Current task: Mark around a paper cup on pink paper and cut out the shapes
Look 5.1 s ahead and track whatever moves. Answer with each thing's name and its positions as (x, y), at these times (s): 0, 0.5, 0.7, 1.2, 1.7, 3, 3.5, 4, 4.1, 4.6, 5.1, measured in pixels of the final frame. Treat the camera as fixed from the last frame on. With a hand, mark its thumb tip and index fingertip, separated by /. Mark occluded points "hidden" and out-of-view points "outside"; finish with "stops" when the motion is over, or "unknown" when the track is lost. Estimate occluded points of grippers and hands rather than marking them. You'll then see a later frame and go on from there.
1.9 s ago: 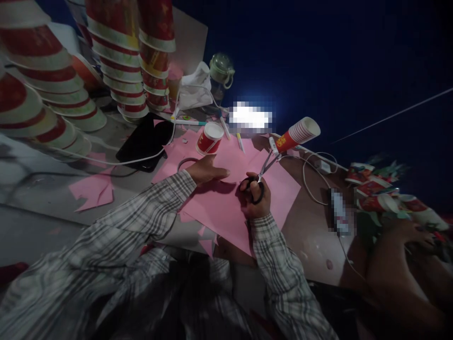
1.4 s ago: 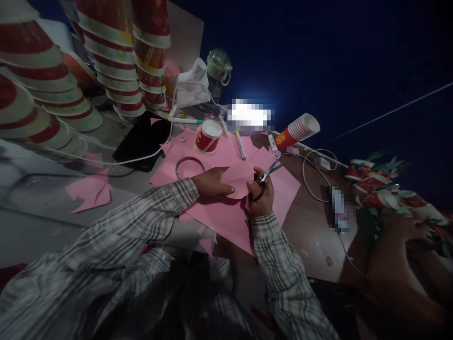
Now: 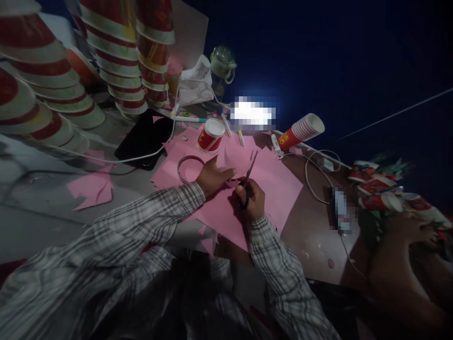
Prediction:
black-handled scissors: (247, 178) (246, 176) (246, 176) (250, 177) (243, 177) (264, 173) (265, 174) (264, 177) (262, 177) (252, 176) (252, 176)
round pink paper cutout: (229, 166) (228, 166) (227, 166) (227, 166) (226, 166) (235, 168) (235, 171) (230, 172) (228, 177) stops
left hand: (236, 169)/(234, 162) (236, 170)/(233, 164) (236, 170)/(232, 163) (234, 165)/(229, 163) (234, 166)/(230, 164) (233, 171)/(234, 166) (236, 175)/(233, 164) (231, 174)/(229, 166) (228, 171)/(225, 151) (223, 169)/(227, 158) (230, 174)/(220, 161)
right hand: (235, 185)/(237, 180) (234, 184)/(236, 182) (233, 184)/(236, 181) (240, 182)/(239, 179) (232, 185)/(233, 181) (247, 175)/(253, 172) (250, 175)/(261, 171) (254, 182)/(270, 170) (252, 183)/(263, 171) (279, 148)/(278, 152) (284, 143)/(284, 146)

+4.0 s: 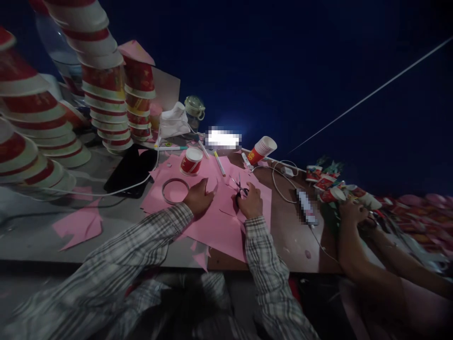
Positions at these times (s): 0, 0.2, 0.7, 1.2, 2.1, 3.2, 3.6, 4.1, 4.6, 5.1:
black-handled scissors: (240, 190) (238, 190) (231, 190) stops
white marker pen: (246, 161) (246, 161) (246, 161) (249, 159) (229, 186) (217, 197) (229, 190) (218, 196) (215, 196) (214, 195)
left hand: (214, 191)/(211, 184) (211, 189)/(206, 173) (206, 188)/(209, 178) (213, 192)/(204, 182) (206, 203)/(205, 189) (205, 207)/(206, 193) (207, 208)/(207, 192) (213, 198)/(214, 192) (210, 196)/(212, 194) (210, 196)/(211, 193)
right hand: (235, 195)/(246, 183) (233, 197)/(240, 185) (250, 165)/(250, 167) (253, 160)/(254, 162) (235, 185)/(234, 183) (212, 202)/(212, 196) (226, 191)/(230, 187) (219, 198)/(221, 190) (223, 193)/(222, 200) (222, 196)/(222, 192)

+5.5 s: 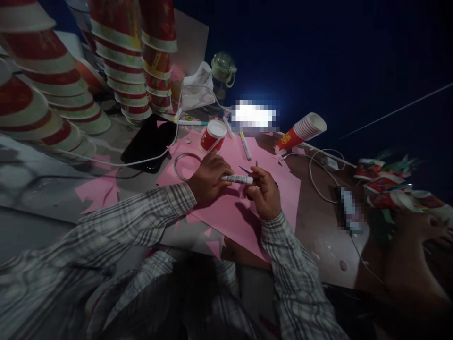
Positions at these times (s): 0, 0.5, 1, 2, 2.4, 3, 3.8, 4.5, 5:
white marker pen: (238, 179) (238, 180) (250, 180) (243, 186) (243, 185) (246, 184) (246, 186) (238, 186) (245, 180)
left hand: (232, 181)/(232, 178) (232, 181)/(232, 179) (240, 196)/(239, 174) (226, 194)/(230, 182) (226, 195)/(230, 181) (228, 196)/(230, 181) (227, 195)/(230, 181) (227, 195)/(230, 180) (227, 195)/(235, 165)
right hand: (250, 183)/(247, 177) (247, 181)/(244, 179) (253, 179)/(250, 176) (238, 183)/(241, 184) (235, 184)/(238, 186) (236, 183)/(240, 185) (240, 184)/(243, 187) (235, 179)/(239, 182) (234, 177)/(237, 180)

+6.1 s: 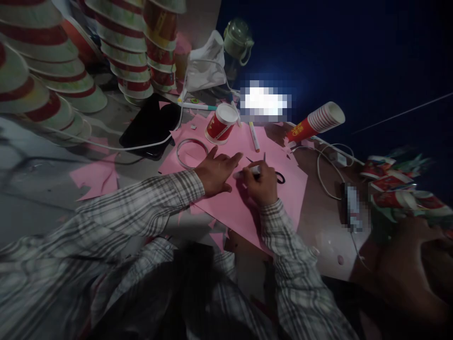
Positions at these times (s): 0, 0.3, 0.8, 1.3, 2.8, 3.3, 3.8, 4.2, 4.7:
white marker pen: (249, 172) (247, 175) (252, 176) (251, 176) (247, 165) (241, 168) (239, 168) (250, 161) (247, 161)
left hand: (232, 186)/(242, 154) (233, 185)/(243, 155) (231, 186)/(242, 156) (231, 187)/(241, 156) (226, 177)/(235, 152) stops
right hand: (242, 167)/(246, 171) (243, 169)/(246, 172) (244, 172)/(248, 176) (244, 171)/(248, 174) (238, 161)/(242, 165) (235, 163)/(239, 167) (236, 162)/(239, 165) (238, 158)/(240, 162) (236, 157)/(239, 160)

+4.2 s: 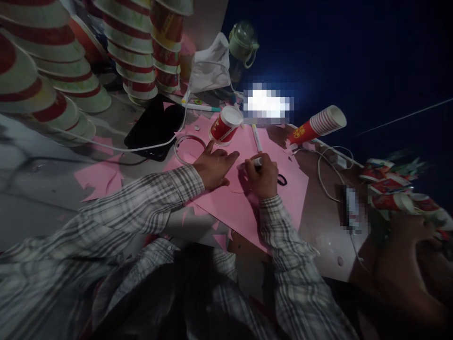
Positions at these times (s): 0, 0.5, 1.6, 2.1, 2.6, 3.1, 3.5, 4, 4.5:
white marker pen: (253, 163) (250, 163) (260, 164) (266, 168) (252, 173) (250, 182) (258, 175) (247, 177) (246, 176)
right hand: (241, 160)/(243, 164) (240, 159)/(242, 162) (253, 160)/(257, 164) (254, 162)/(259, 167) (245, 170)/(250, 174) (244, 176)/(250, 180) (245, 174)/(251, 178) (237, 174)/(241, 177) (237, 174)/(242, 177)

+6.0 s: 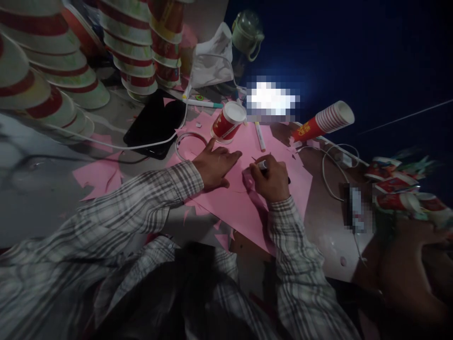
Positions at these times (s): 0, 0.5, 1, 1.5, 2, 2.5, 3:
white marker pen: (260, 166) (248, 176) (261, 176) (251, 170) (251, 183) (259, 176) (251, 177)
right hand: (247, 165)/(250, 168) (245, 172)/(249, 175) (249, 170)/(253, 173) (244, 170)/(248, 173) (245, 173)/(248, 176) stops

